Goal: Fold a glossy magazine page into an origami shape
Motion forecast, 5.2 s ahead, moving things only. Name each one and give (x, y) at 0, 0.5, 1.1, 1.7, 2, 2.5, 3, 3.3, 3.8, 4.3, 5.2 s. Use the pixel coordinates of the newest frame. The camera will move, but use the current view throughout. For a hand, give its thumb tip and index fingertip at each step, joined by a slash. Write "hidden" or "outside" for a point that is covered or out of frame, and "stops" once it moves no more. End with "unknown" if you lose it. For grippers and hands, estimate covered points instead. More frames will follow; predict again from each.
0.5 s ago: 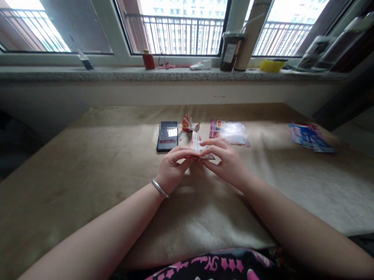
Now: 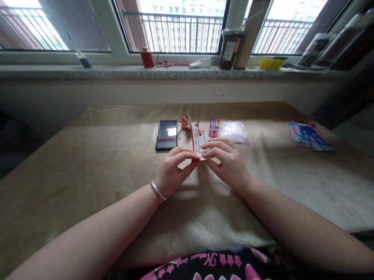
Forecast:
glossy printed magazine page: (199, 144) (198, 143) (199, 145) (199, 146) (199, 149) (198, 149) (199, 148) (199, 150) (199, 154) (200, 162) (200, 164)
left hand: (199, 162)/(201, 160) (196, 159)/(196, 160) (195, 159)/(193, 160) (194, 158)/(191, 160) (192, 158)/(189, 159) (193, 158)/(190, 160) (193, 159)/(192, 156) (193, 160)/(194, 161) (197, 163)/(196, 164) (197, 164)/(196, 166) (199, 165)/(195, 171)
right hand: (207, 157)/(203, 160) (205, 158)/(200, 157) (207, 157)/(205, 158) (208, 154)/(204, 154) (207, 155)/(206, 149) (210, 154)/(206, 155) (208, 156)/(206, 159) (207, 157)/(205, 159) (204, 161)/(201, 162) (202, 163)/(202, 164) (204, 164)/(205, 165)

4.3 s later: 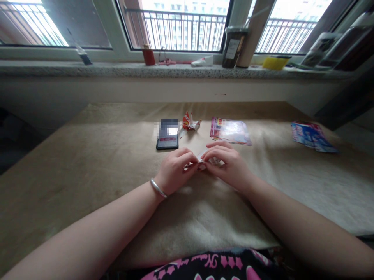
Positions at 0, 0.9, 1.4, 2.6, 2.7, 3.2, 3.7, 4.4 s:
glossy printed magazine page: (202, 162) (202, 163) (203, 164) (202, 168) (203, 167) (201, 164) (206, 163) (204, 152)
left hand: (199, 163)/(198, 166) (201, 165)/(196, 170) (198, 163)/(195, 168) (200, 163)/(196, 166) (200, 163)/(195, 165) (198, 164)/(195, 165) (196, 163)/(194, 164) (188, 149)/(191, 149)
right hand: (204, 162)/(204, 164) (206, 163)/(207, 165) (210, 161)/(208, 163) (207, 163)/(206, 166) (209, 161)/(208, 164) (208, 163)/(206, 165) (214, 156)/(213, 159) (216, 157)/(214, 160)

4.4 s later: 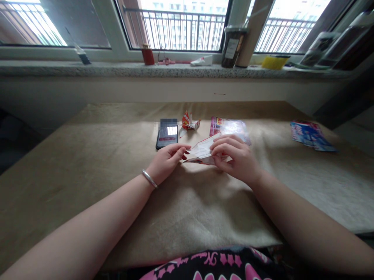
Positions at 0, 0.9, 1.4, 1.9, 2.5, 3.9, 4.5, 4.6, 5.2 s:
glossy printed magazine page: (203, 151) (201, 153) (199, 149) (199, 147) (199, 149) (196, 154) stops
left hand: (187, 149)/(191, 149) (191, 158)/(193, 150) (185, 150)/(189, 148) (183, 150)/(189, 151) (186, 153)/(192, 145) (199, 174)/(202, 173) (198, 175)/(204, 171) (198, 178)/(207, 172) (201, 183)/(206, 177)
right hand: (216, 156)/(214, 159) (212, 156)/(210, 159) (210, 160)/(207, 157) (207, 158)/(208, 149) (210, 157)/(208, 152) (216, 166)/(215, 167) (212, 163)/(214, 166) (214, 164)/(215, 167) (218, 166)/(215, 166)

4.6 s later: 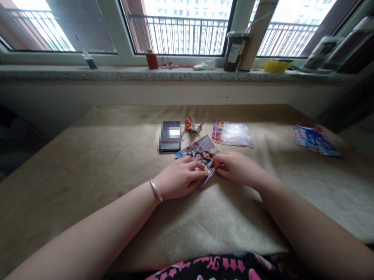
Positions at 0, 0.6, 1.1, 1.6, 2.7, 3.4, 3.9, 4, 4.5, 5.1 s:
left hand: (201, 182)/(210, 176) (204, 187)/(210, 181) (204, 187)/(212, 178) (204, 185)/(210, 178) (207, 189)/(209, 178) (207, 189)/(208, 177) (207, 186)/(207, 171) (207, 187)/(206, 171) (203, 183)/(205, 164) (203, 184)/(200, 153)
right hand: (217, 168)/(219, 171) (221, 169)/(218, 170) (218, 168)/(219, 169) (220, 168)/(220, 169) (221, 168)/(221, 169) (222, 167)/(219, 167) (218, 170)/(217, 167) (219, 165)/(217, 165) (222, 159)/(216, 159) (223, 162)/(215, 154)

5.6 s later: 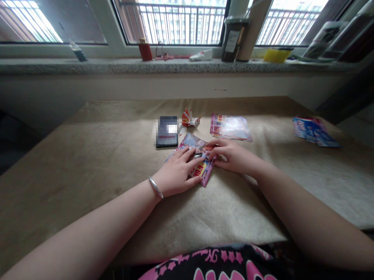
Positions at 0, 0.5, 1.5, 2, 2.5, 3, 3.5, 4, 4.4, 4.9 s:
glossy printed magazine page: (198, 155) (196, 155) (197, 153) (198, 153) (200, 153) (199, 160) (199, 166) (201, 160) (199, 161) (198, 163)
left hand: (202, 179)/(205, 158) (203, 179)/(205, 158) (200, 175)/(205, 158) (201, 178)/(203, 154) (201, 178)/(203, 152) (202, 184)/(202, 149) (205, 199)/(205, 148) (204, 192)/(206, 145) (198, 172)/(202, 141) (201, 170)/(203, 139)
right hand: (214, 162)/(209, 162) (210, 159)/(206, 161) (210, 152)/(210, 150) (209, 148)/(207, 147) (211, 148)/(212, 136) (213, 158)/(209, 159) (211, 164)/(207, 164) (209, 158)/(206, 144) (207, 163)/(203, 162) (203, 165)/(201, 164)

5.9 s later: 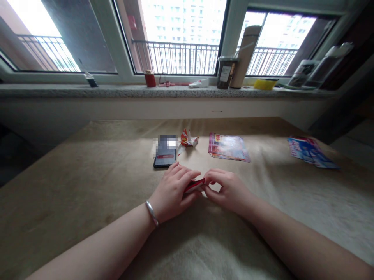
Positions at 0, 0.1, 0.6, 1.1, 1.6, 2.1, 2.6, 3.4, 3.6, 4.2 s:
glossy printed magazine page: (196, 185) (195, 185) (196, 183) (198, 176) (195, 169) (202, 162) (202, 165) (203, 167) (203, 167) (203, 172)
left hand: (199, 191)/(201, 179) (197, 189)/(199, 181) (194, 182)/(196, 184) (192, 184)/(203, 186) (190, 181)/(198, 180) (191, 182)/(196, 178) (193, 182)/(197, 181) (195, 183)/(195, 182) (194, 181)/(193, 183) (196, 185)/(194, 188)
right hand: (205, 188)/(206, 191) (205, 186)/(207, 189) (202, 188)/(198, 183) (210, 180)/(206, 180) (208, 179)/(205, 180) (213, 180)/(208, 181) (209, 180)/(204, 181) (207, 181)/(206, 184) (209, 180)/(206, 180) (207, 183)/(203, 183)

